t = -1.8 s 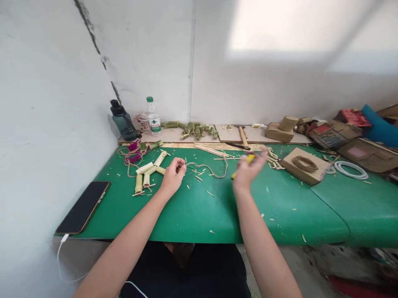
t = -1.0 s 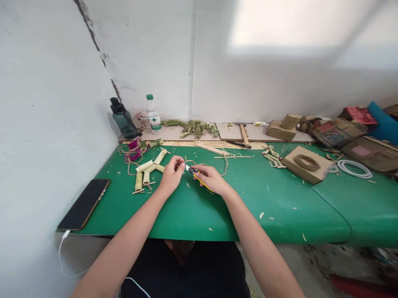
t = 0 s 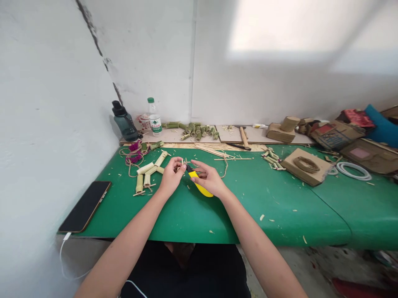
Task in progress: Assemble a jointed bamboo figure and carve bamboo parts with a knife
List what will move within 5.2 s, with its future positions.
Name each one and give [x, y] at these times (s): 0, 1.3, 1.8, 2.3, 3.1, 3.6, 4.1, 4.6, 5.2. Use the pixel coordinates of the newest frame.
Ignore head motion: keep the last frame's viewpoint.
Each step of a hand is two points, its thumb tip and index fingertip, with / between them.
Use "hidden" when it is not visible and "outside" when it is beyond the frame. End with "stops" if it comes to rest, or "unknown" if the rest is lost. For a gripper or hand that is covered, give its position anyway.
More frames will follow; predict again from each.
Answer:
yellow utility knife: [200, 183] [202, 193] [204, 193] [205, 195] [203, 186] [200, 181] [200, 182] [228, 166] [234, 170]
loose length of twine: [225, 169] [223, 172] [220, 170] [218, 167] [219, 167] [216, 167] [211, 168] stops
left hand: [186, 165]/[183, 161] [193, 170]/[190, 171] [193, 169]/[189, 171] [194, 170]/[191, 173] [189, 165]/[185, 168] [187, 164]/[183, 168] [187, 163]/[184, 167] [188, 166]/[184, 169] [174, 160]/[174, 157]
right hand: [192, 179]/[190, 161] [194, 165]/[194, 171] [193, 170]/[197, 175] [193, 169]/[197, 175] [196, 171]/[205, 173] [225, 159]/[233, 153] [193, 174]/[192, 164] [224, 157]/[227, 153] [233, 161]/[239, 156]

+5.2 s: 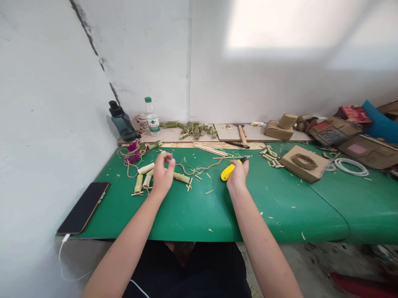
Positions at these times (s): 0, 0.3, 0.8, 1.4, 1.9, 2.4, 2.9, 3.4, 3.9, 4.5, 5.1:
jointed bamboo figure: [157, 171] [159, 170] [158, 169] [161, 175] [165, 179] [175, 180] [177, 179] [176, 176] stops
left hand: [172, 159]/[172, 156] [147, 158]/[141, 150] [152, 163]/[149, 159] [158, 189]/[152, 178] [138, 205]/[132, 195] [147, 210]/[146, 208] [177, 176]/[181, 161] [175, 170]/[185, 159] [174, 164]/[179, 151] [176, 162]/[178, 150] [179, 167]/[186, 153]
right hand: [231, 159]/[238, 154] [232, 160]/[248, 153] [185, 186]/[184, 178] [191, 179]/[190, 176] [201, 173]/[199, 170] [209, 167]/[208, 164] [209, 172]/[205, 171] [188, 173]/[185, 170] [182, 174]/[180, 173] [180, 170]/[177, 168] [184, 166]/[180, 163]

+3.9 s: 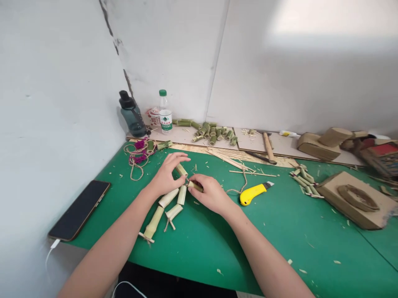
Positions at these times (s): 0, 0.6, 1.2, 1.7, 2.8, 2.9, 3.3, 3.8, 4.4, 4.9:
jointed bamboo figure: [183, 189] [183, 187] [186, 189] [186, 189] [192, 188] stops
left hand: [183, 174]/[191, 161] [186, 173]/[190, 159] [189, 180]/[199, 165] [189, 180]/[198, 161] [192, 187]/[199, 185] [193, 188]/[199, 182] [201, 187]/[198, 186] [198, 179]/[194, 179] [197, 176]/[194, 175] [196, 175]/[195, 177]
right hand: [192, 188]/[189, 187] [190, 184]/[187, 180] [194, 179]/[190, 174] [190, 179]/[189, 173] [198, 172]/[199, 167] [200, 172]/[201, 166] [199, 171]/[200, 166] [198, 176]/[199, 168] [197, 180]/[198, 169] [196, 179]/[201, 168]

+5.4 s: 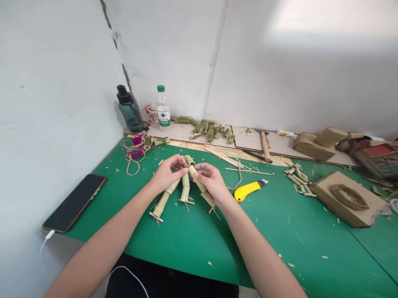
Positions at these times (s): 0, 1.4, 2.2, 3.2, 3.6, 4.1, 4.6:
left hand: [189, 170]/[187, 167] [186, 167]/[186, 161] [184, 173]/[186, 173] [190, 178]/[190, 177] [189, 178]/[192, 177] [190, 178]/[191, 180] [190, 174]/[189, 179]
right hand: [191, 173]/[195, 168] [192, 175]/[195, 171] [196, 181]/[189, 170] [192, 177]/[193, 171] stops

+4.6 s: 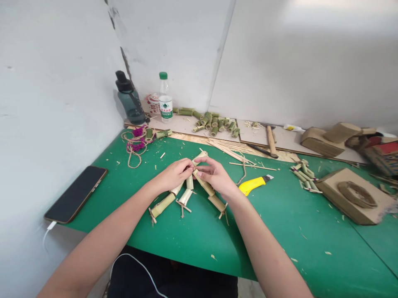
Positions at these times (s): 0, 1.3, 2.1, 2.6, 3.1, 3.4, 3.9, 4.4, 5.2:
left hand: [193, 168]/[192, 173] [192, 166]/[196, 165] [193, 169]/[195, 172] [192, 166]/[193, 169] [191, 164]/[192, 167] [193, 164]/[193, 167] stops

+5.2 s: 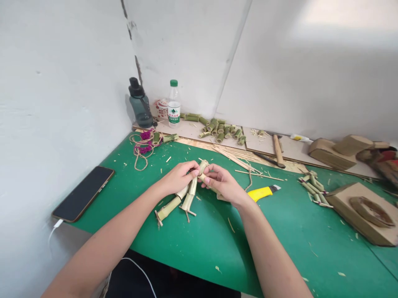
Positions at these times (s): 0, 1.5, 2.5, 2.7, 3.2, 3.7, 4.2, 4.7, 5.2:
right hand: [201, 179]/[205, 175] [202, 178]/[205, 173] [204, 177]/[205, 172] [205, 176]/[206, 173] [207, 174]/[207, 171] [206, 175]/[205, 172] [206, 179]/[205, 173] [204, 181]/[205, 175] [201, 187]/[202, 178]

